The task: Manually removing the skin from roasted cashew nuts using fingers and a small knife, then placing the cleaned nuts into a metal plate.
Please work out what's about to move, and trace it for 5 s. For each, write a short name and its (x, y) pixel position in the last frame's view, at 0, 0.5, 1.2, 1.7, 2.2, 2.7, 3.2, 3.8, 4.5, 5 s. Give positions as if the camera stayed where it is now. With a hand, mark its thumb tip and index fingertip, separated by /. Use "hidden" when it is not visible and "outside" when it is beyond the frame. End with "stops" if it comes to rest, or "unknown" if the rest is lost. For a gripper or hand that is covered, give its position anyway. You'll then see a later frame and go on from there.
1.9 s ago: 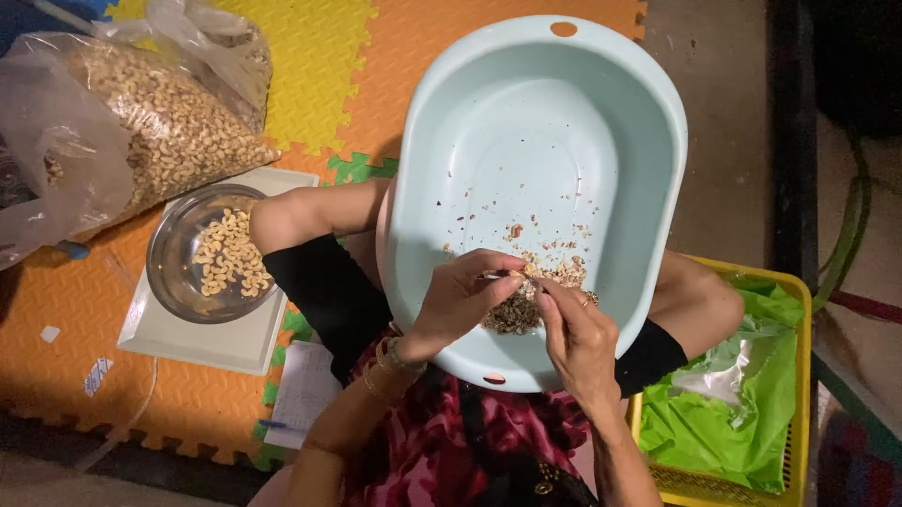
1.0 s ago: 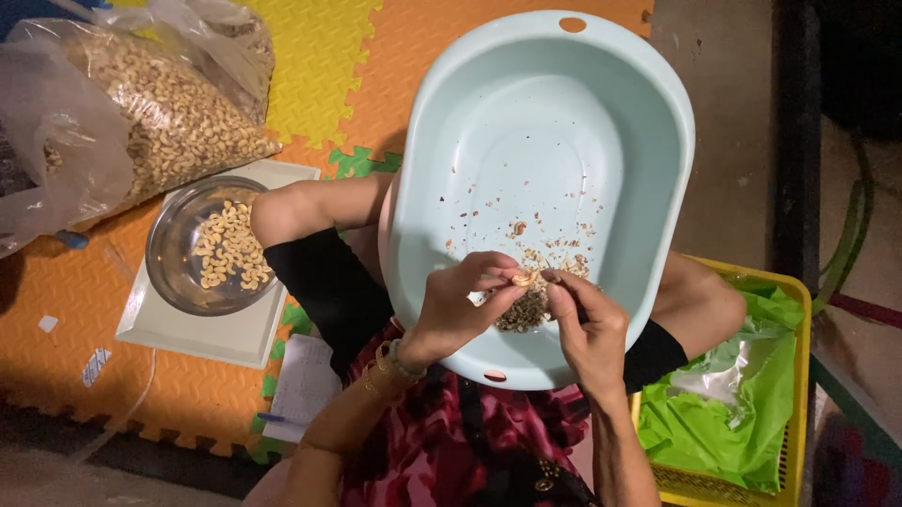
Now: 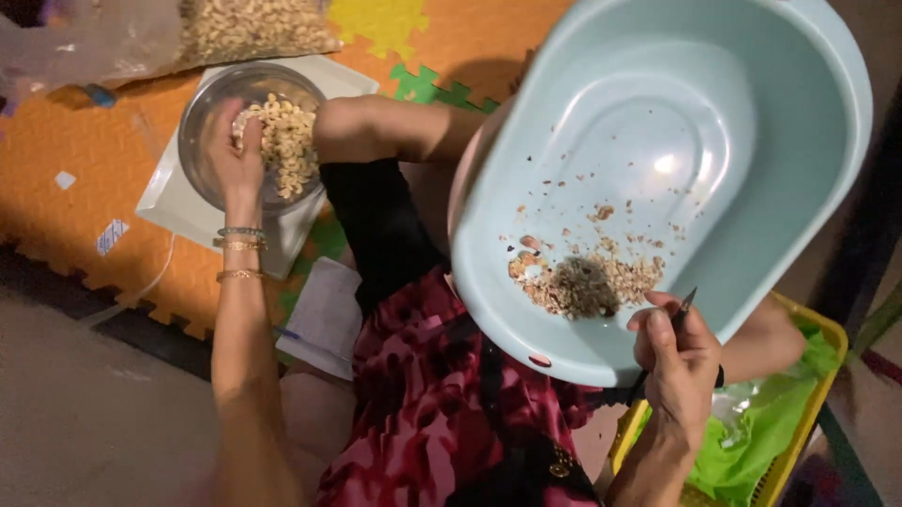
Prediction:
small dark knife: (662, 344) (681, 356) (638, 325) (649, 339) (648, 333) (656, 335) (635, 325) stops
cashew nut: hidden hidden (578, 284) (619, 299) (619, 302) (619, 310) (613, 294) (612, 296) (603, 286) (611, 297)
left hand: (256, 122)/(244, 103) (528, 253)/(533, 246) (573, 278)/(575, 281) (604, 304)/(619, 288) (614, 311)/(639, 294) (615, 322)/(637, 299) (602, 308)/(622, 287) (602, 312)/(609, 282) (593, 303)/(600, 271) (597, 309)/(614, 281)
right hand: (658, 317)/(656, 294) (670, 338)/(664, 320) (624, 325)/(620, 310) (620, 311)/(624, 303) (620, 313)/(618, 307) (628, 311)/(621, 309) (630, 321)/(612, 314) (628, 313)/(625, 299) (630, 312)/(621, 299) (632, 317)/(613, 299)

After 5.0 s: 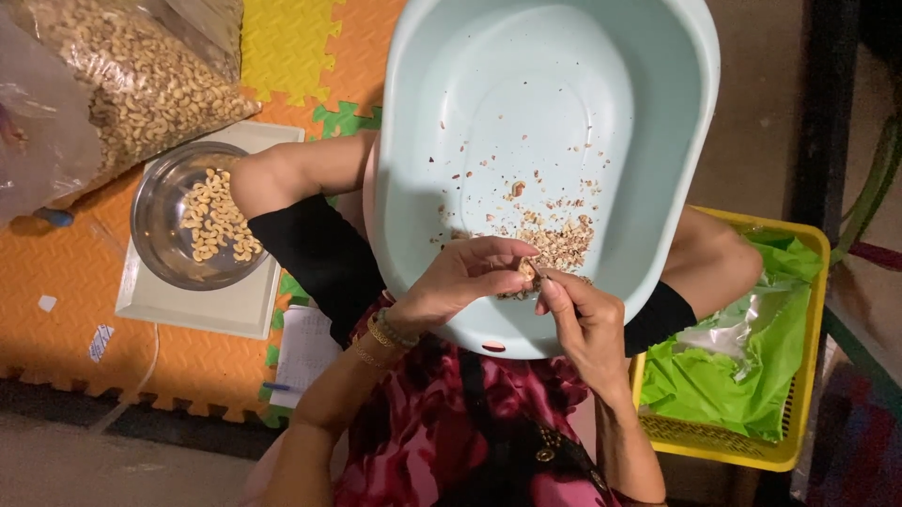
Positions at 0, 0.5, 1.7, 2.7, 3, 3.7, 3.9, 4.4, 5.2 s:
cashew nut: (527, 269) (524, 263) (519, 259) (512, 260) (512, 259) (514, 257) (517, 260) stops
right hand: (549, 283)/(530, 271) (545, 291)/(529, 279) (537, 286)/(527, 277) (533, 280)/(533, 273) (530, 282)/(529, 273) (532, 279)/(528, 268) (538, 281)/(521, 280) (534, 277)/(535, 265) (523, 269)/(527, 251)

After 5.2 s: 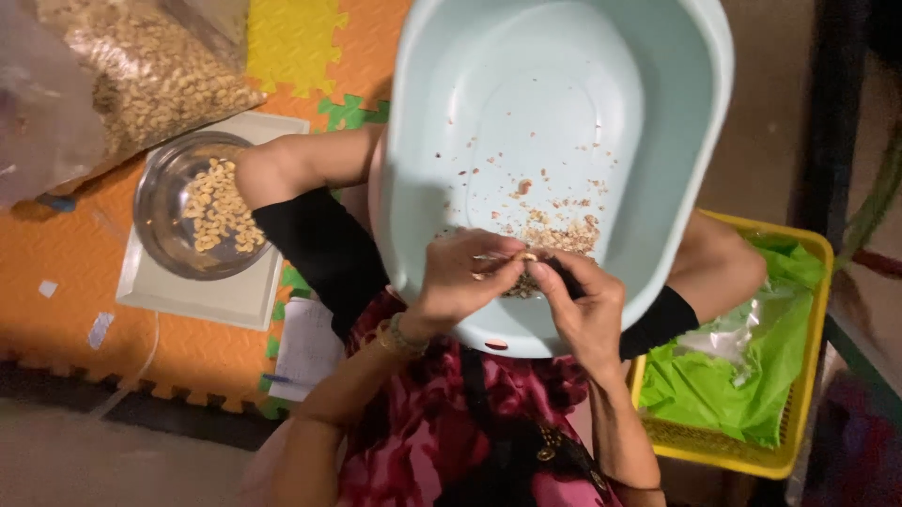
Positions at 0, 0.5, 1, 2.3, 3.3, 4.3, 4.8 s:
small dark knife: (565, 279) (591, 244) (585, 262) (593, 274) (600, 256) (567, 270) (553, 272)
cashew nut: (527, 258) (552, 234) (549, 242) (552, 260) (548, 237) (531, 251) (528, 250)
left hand: (523, 267)/(518, 243) (533, 258)/(535, 241) (526, 259)/(538, 239) (546, 262)/(559, 242) (524, 247)/(533, 235) (517, 253)/(524, 235) (515, 248)/(520, 235)
right hand: (528, 270)/(533, 252) (569, 248)/(568, 236) (564, 261)/(564, 241) (557, 275)/(551, 259) (554, 249)/(555, 239) (578, 263)/(557, 245) (547, 270)/(538, 251)

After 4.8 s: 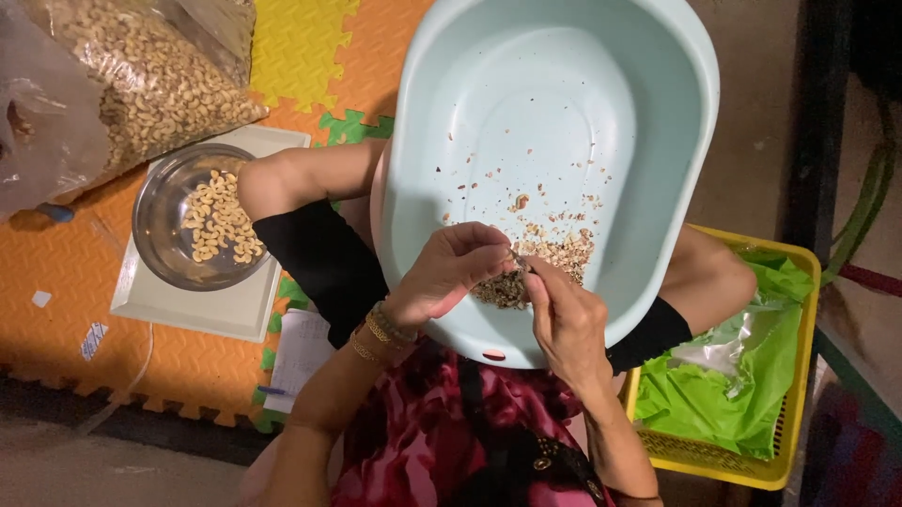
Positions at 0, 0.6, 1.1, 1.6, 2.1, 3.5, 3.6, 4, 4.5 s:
small dark knife: (534, 276) (570, 286) (564, 294) (546, 289) (541, 291) (540, 297) (540, 293) (538, 287) (551, 285)
cashew nut: (512, 255) (533, 270) (522, 267) (522, 259) (525, 264) (519, 276) (518, 274) (517, 270) (508, 266)
left hand: (499, 252)/(504, 241) (515, 273)/(521, 260) (511, 271)/(520, 252) (509, 259)/(518, 241) (512, 291)/(525, 251) (510, 293)/(519, 266) (509, 293)/(519, 265) (510, 289)/(517, 259) (506, 281)/(514, 251)
right hand: (528, 274)/(520, 256) (530, 280)/(537, 262) (528, 290)/(533, 275) (537, 292)/(526, 283) (543, 292)/(523, 282) (536, 298)/(518, 298) (533, 296)/(518, 293) (528, 288)/(525, 279) (544, 281)/(537, 277)

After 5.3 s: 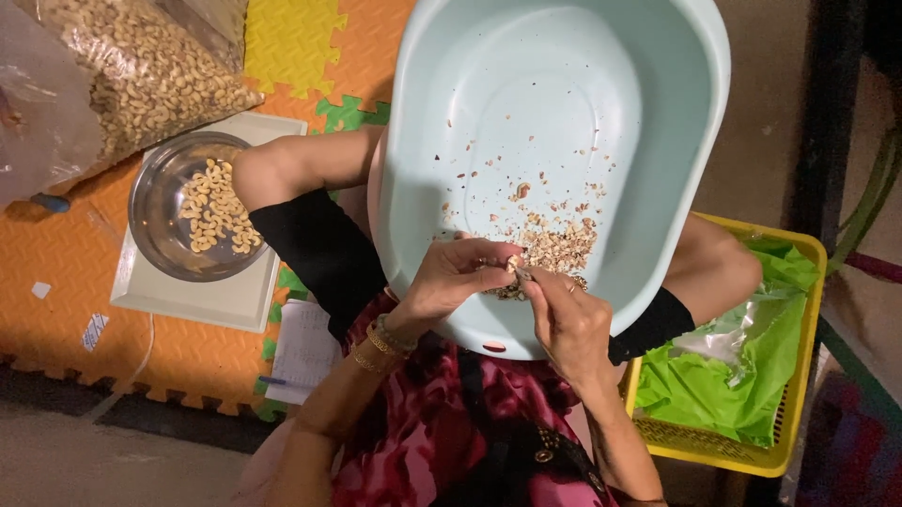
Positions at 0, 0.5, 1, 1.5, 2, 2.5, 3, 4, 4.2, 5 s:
small dark knife: (536, 283) (547, 281) (534, 282) (538, 277) (566, 294) (515, 277) (522, 280) (529, 275) (530, 278) (523, 285)
cashew nut: (513, 263) (501, 254) (514, 255) (512, 262) (203, 188) hidden hidden hidden hidden hidden
cashew nut: hidden hidden hidden hidden (466, 234) (466, 234) (469, 236) (486, 258) (488, 253) (499, 257)
left hand: (505, 285)/(511, 253) (488, 252)/(508, 240) (503, 265)/(514, 242) (507, 267)/(516, 243) (206, 204)/(189, 182) (165, 189)/(102, 166) (403, 252)/(396, 227) (477, 266)/(479, 244) (475, 263)/(480, 246) (484, 265)/(494, 244)
right hand: (527, 282)/(523, 274) (543, 274)/(530, 283) (530, 281)/(515, 288) (531, 276)/(528, 267) (533, 274)/(542, 260) (466, 266)/(465, 254) (472, 277)/(474, 263) (486, 272)/(501, 269) (492, 278)/(499, 259) (514, 282)/(504, 273)

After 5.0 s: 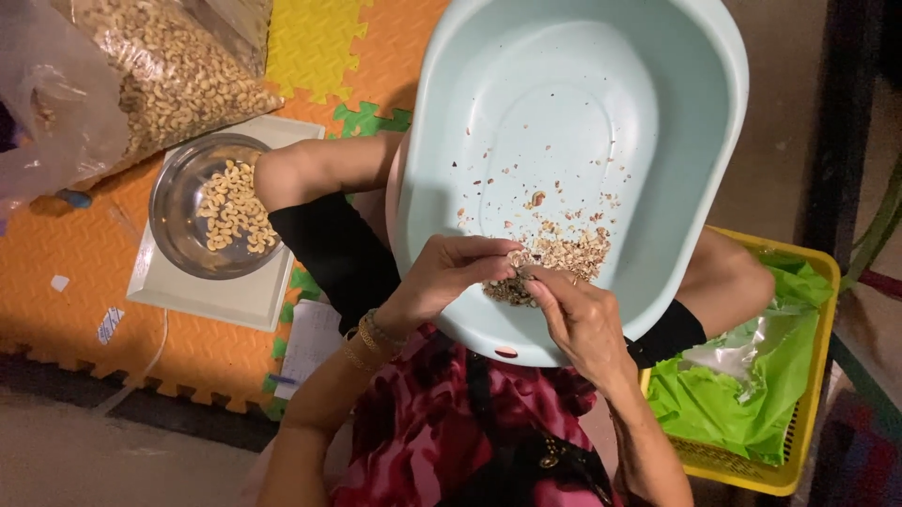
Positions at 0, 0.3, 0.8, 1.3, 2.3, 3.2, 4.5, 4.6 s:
small dark knife: (540, 286) (540, 283) (555, 283) (544, 282) (547, 287) (563, 290) (566, 271) (566, 272)
cashew nut: (516, 259) (521, 258) (518, 259) (522, 257) (520, 269) (526, 284) (537, 274) (537, 273)
left hand: (501, 266)/(512, 245) (505, 270)/(513, 248) (502, 268)/(511, 250) (507, 270)/(512, 251) (506, 273)/(513, 257) (516, 282)/(522, 272) (533, 281)/(543, 261) (534, 280)/(544, 260)
right hand: (531, 284)/(521, 274) (534, 281)/(526, 271) (536, 269)/(535, 257) (532, 281)/(526, 270) (538, 288)/(531, 281) (550, 278)/(552, 273) (548, 268)/(547, 283) (547, 268)/(545, 280)

